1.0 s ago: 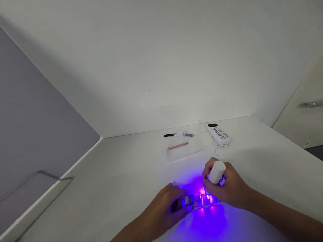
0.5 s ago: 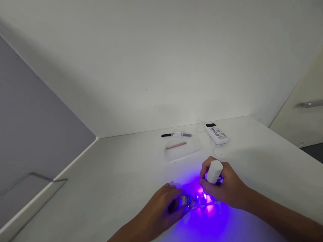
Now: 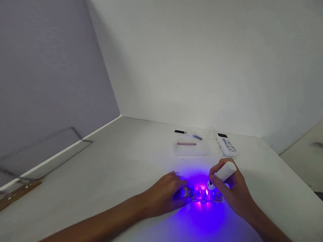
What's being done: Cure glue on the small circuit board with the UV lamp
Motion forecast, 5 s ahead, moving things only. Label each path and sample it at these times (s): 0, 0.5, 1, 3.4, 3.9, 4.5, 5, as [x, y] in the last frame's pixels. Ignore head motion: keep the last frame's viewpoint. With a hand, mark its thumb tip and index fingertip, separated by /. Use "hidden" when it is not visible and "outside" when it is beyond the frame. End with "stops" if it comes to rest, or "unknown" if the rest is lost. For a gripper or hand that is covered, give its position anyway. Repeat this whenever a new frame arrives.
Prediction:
white handheld UV lamp: [222, 175] [220, 174] [224, 178] [226, 195] [226, 188] [225, 179] [224, 178]
right hand: [212, 175]/[216, 174] [209, 175]/[213, 174] [211, 178]/[215, 180] [215, 186]/[215, 192] [218, 183]/[220, 191] [216, 183]/[216, 183] [218, 180]/[216, 182]

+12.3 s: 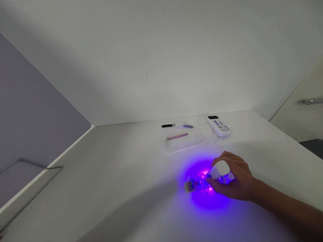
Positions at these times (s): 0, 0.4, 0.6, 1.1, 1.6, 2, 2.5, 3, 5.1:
white handheld UV lamp: [220, 171] [219, 164] [219, 163] [219, 163] [219, 165] stops
right hand: [207, 173]/[212, 174] [207, 168]/[215, 172] [207, 168]/[214, 171] [211, 167]/[211, 167] [206, 171]/[212, 172] [207, 170]/[210, 170] [207, 170]/[211, 170] [207, 169]/[210, 168] [211, 168]/[217, 178]

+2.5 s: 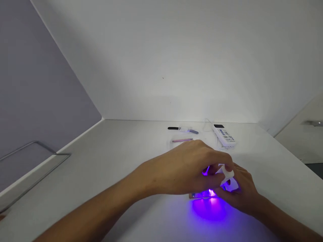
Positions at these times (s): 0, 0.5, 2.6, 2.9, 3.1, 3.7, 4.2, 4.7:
white handheld UV lamp: [226, 175] [226, 177] [224, 176] [227, 172] [221, 173] stops
right hand: [213, 179]/[216, 179] [212, 178]/[215, 177] [218, 177]/[222, 189] [216, 179]/[221, 187] [210, 177]/[221, 183] [208, 177]/[216, 179] stops

